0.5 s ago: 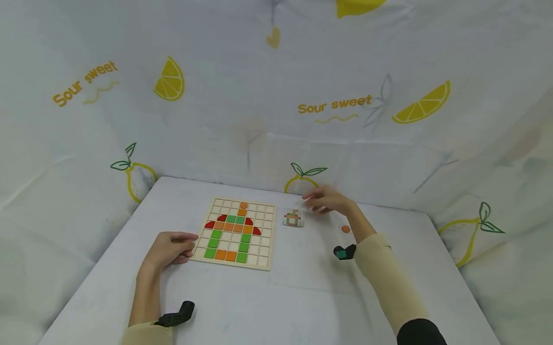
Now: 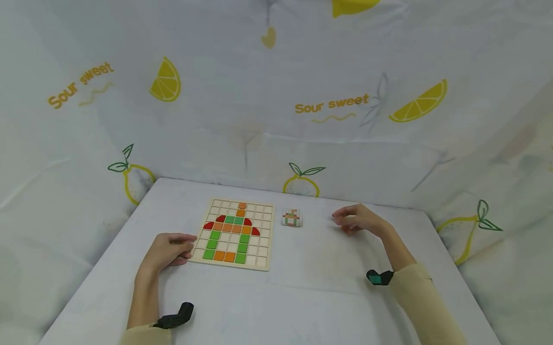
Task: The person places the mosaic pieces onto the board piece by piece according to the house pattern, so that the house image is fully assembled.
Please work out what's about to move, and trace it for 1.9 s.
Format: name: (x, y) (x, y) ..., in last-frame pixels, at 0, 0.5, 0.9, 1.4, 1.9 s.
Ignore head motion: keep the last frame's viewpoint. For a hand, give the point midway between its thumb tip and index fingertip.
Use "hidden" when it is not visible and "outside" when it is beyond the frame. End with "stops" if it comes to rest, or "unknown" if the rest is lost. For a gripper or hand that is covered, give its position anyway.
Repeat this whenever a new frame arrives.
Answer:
round orange mosaic piece: (345, 228) (345, 228) (344, 227) (295, 209) (257, 206)
right hand: (342, 220) (351, 231) (350, 229) (301, 212) (262, 208)

